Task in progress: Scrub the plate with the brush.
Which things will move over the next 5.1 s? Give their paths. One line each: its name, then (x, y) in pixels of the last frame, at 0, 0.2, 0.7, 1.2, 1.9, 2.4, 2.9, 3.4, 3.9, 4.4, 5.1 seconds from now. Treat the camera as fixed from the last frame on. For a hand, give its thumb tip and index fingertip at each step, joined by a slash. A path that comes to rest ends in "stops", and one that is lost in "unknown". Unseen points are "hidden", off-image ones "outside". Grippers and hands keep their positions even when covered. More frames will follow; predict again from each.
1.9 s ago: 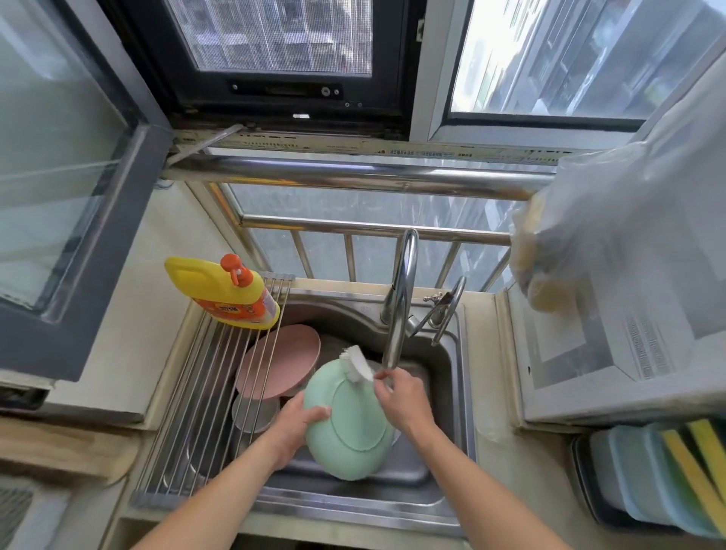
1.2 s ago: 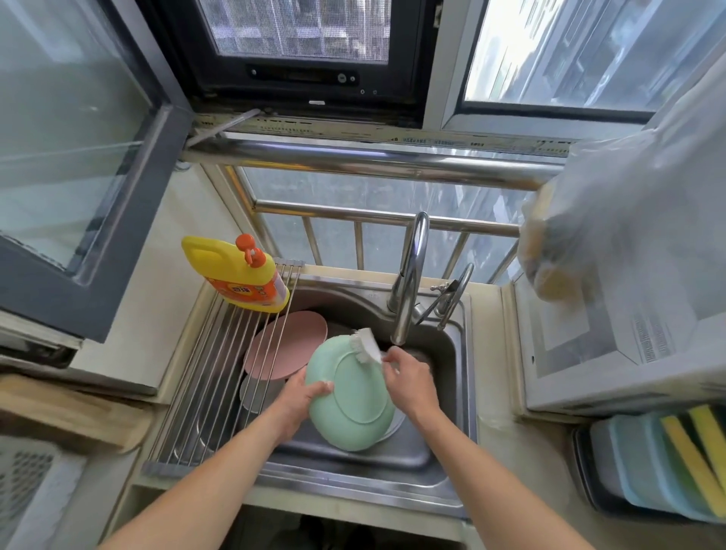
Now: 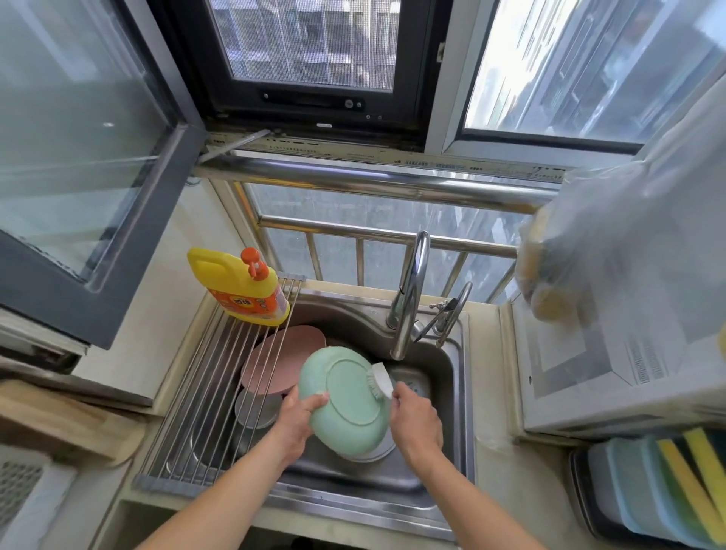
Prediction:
green plate: (344, 400) (345, 403) (333, 381) (354, 371) (292, 361) (283, 359) stops
white dish brush: (383, 382) (381, 368) (359, 399) (390, 379) (364, 409) (373, 409) (378, 404) (383, 397) (391, 397) (338, 408) (355, 418)
white plate: (374, 450) (374, 450) (374, 450) (374, 450) (374, 450) (374, 450) (340, 352) (348, 344) (349, 345) (332, 335) (328, 340)
left hand: (328, 399)/(324, 380) (329, 400)/(325, 383) (322, 383)/(314, 367) (335, 399)/(334, 394) (290, 387)/(297, 388) (314, 422)/(324, 407) (331, 430)/(322, 430) (336, 412)/(333, 418) (348, 416)/(347, 405) (323, 431)/(328, 394) (321, 432)/(323, 392)
right hand: (400, 394)/(400, 403) (398, 384)/(395, 391) (378, 413)/(377, 414) (405, 392)/(401, 396) (380, 423)/(377, 425) (384, 426)/(384, 425) (388, 430)/(386, 430) (387, 426)/(402, 419) (385, 427)/(403, 419) (358, 421)/(357, 423) (372, 434)/(375, 437)

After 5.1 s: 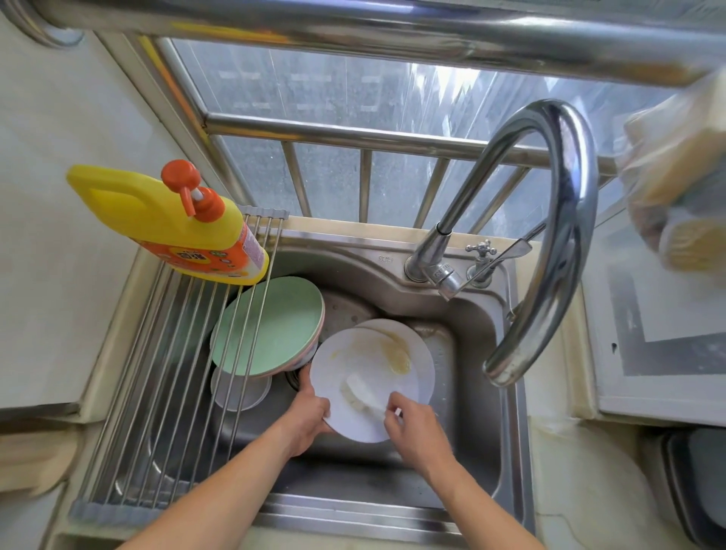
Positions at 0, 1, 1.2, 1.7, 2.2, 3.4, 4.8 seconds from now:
white dish brush: (368, 396) (387, 373) (349, 377) (380, 367) (370, 366) (407, 392) (393, 366)
white plate: (363, 383) (367, 397) (366, 396) (364, 401) (364, 399) (361, 384) (361, 389)
right hand: (391, 415)/(395, 419) (399, 392)/(398, 400) (370, 394)/(371, 400) (393, 385)/(392, 389) (382, 385)/(378, 382) (426, 403)/(429, 410) (406, 383)/(404, 392)

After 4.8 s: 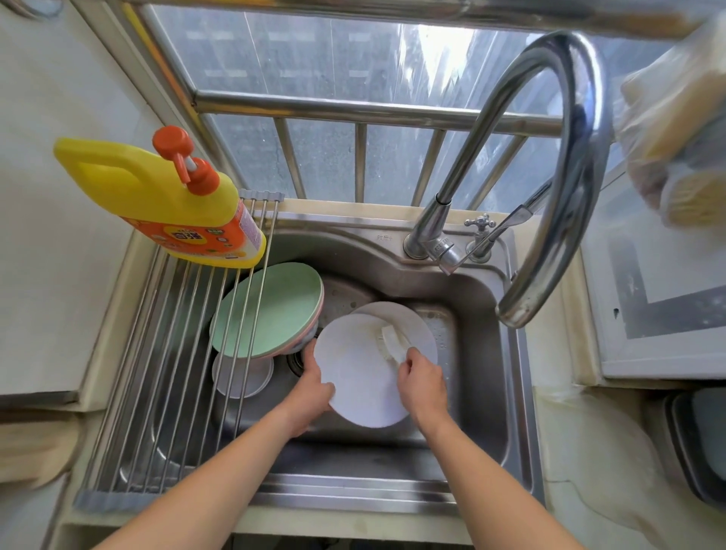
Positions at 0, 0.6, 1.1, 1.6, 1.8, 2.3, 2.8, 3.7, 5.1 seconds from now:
white dish brush: (396, 346) (406, 350) (418, 307) (394, 339) (359, 345) (391, 323) (343, 337) (381, 371) (364, 325)
white plate: (364, 370) (377, 374) (377, 356) (355, 369) (347, 369) (353, 369) (351, 370) (360, 349) (358, 352)
left hand: (333, 390)/(323, 339) (341, 390)/(350, 390) (349, 379)/(343, 385) (329, 363)/(332, 365) (320, 362)/(328, 359) (321, 360)/(332, 355) (323, 362)/(336, 356) (325, 347)/(334, 341) (329, 359)/(334, 349)
right hand: (410, 362)/(407, 372) (421, 366)/(421, 376) (434, 335)/(434, 340) (406, 363)/(398, 361) (381, 367)/(376, 367) (403, 343)/(398, 348) (370, 355)/(367, 355) (405, 390)/(410, 400) (383, 346)/(380, 357)

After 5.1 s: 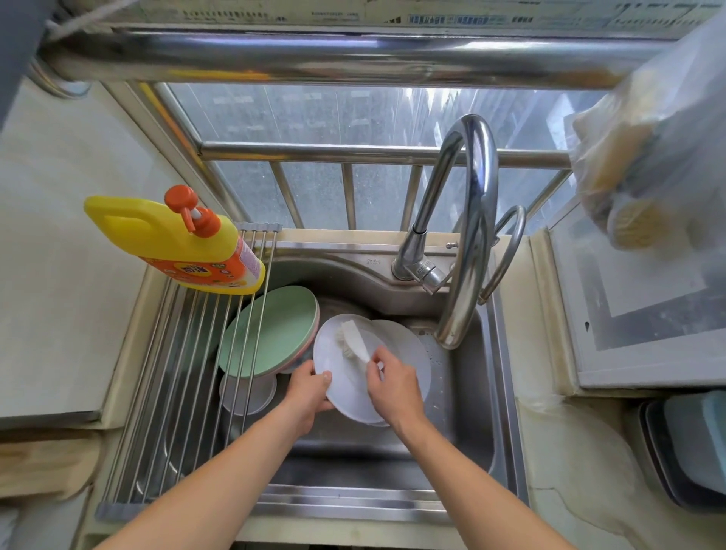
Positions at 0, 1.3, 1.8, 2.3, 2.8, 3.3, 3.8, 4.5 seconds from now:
white dish brush: (356, 342) (404, 397) (418, 366) (377, 397) (391, 390) (417, 336) (394, 318) (394, 368)
white plate: (353, 369) (361, 370) (357, 415) (344, 406) (355, 397) (359, 372) (329, 331) (275, 333)
white plate: (406, 352) (406, 352) (406, 352) (406, 352) (406, 352) (406, 352) (406, 352) (378, 376)
left hand: (326, 375)/(331, 366) (321, 369)/(329, 365) (305, 406)/(320, 412) (297, 422)/(308, 407) (333, 415)/(328, 409) (324, 393)/(327, 388) (302, 371)/(301, 360) (344, 402)/(345, 399)
right hand: (374, 362)/(372, 372) (426, 411)/(426, 422) (438, 385)/(436, 391) (399, 413)/(395, 415) (411, 409)/(406, 405) (431, 361)/(430, 371) (406, 350)/(405, 358) (410, 386)/(411, 393)

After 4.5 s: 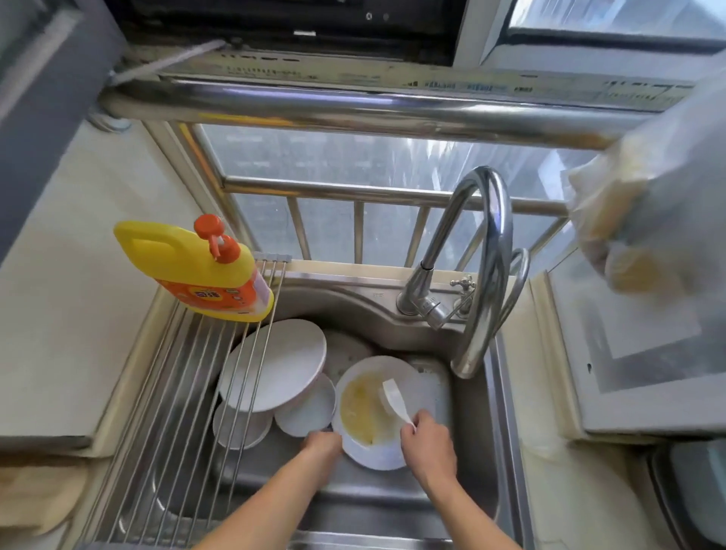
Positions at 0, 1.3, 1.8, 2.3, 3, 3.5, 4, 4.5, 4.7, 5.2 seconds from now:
white dish brush: (397, 404) (387, 396) (368, 419) (387, 428) (384, 434) (375, 433) (363, 434) (378, 429) (378, 432) (359, 435)
white plate: (380, 412) (375, 395) (374, 396) (364, 393) (359, 394) stops
left hand: (343, 438)/(345, 436) (347, 412)/(347, 382) (346, 414)/(343, 383) (341, 416)/(335, 373) (339, 421)/(330, 376) stops
right hand: (413, 423)/(413, 431) (400, 413)/(394, 413) (389, 437)/(388, 439) (401, 447)/(400, 445) (401, 450)/(395, 446) (395, 452)/(391, 447) (385, 454)/(381, 450) (396, 448)/(390, 444) (394, 447)/(391, 444) (382, 459)/(379, 451)

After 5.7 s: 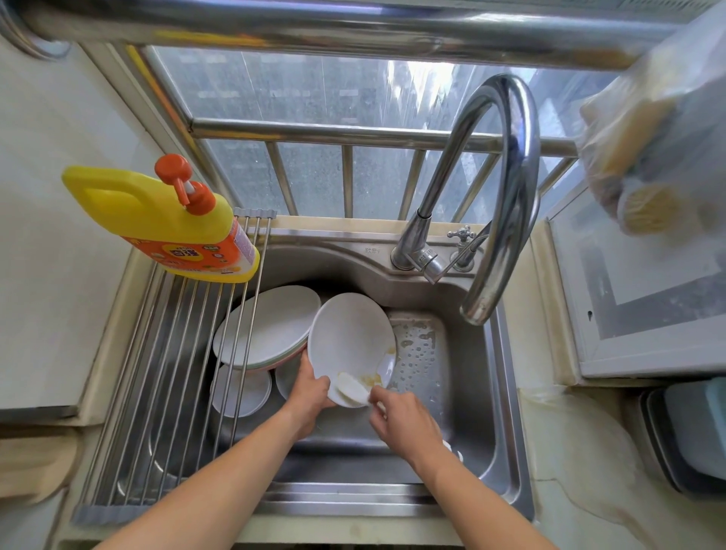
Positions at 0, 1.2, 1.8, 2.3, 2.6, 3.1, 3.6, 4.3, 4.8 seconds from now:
white dish brush: (356, 391) (357, 390) (369, 384) (380, 393) (372, 390) (376, 393) (360, 389) (350, 385) (366, 387)
left hand: (331, 381)/(322, 338) (333, 383)/(322, 343) (328, 382)/(327, 349) (334, 383)/(334, 347) (326, 384)/(324, 347) (325, 385)/(325, 352) (324, 382)/(324, 349) stops
right hand: (378, 408)/(375, 402) (378, 406)/(374, 402) (383, 394)/(386, 401) (393, 394)/(396, 405) (384, 391)/(389, 399) (386, 395)/(389, 404) (371, 394)/(375, 415) (365, 392)/(374, 414) (379, 389)/(385, 395)

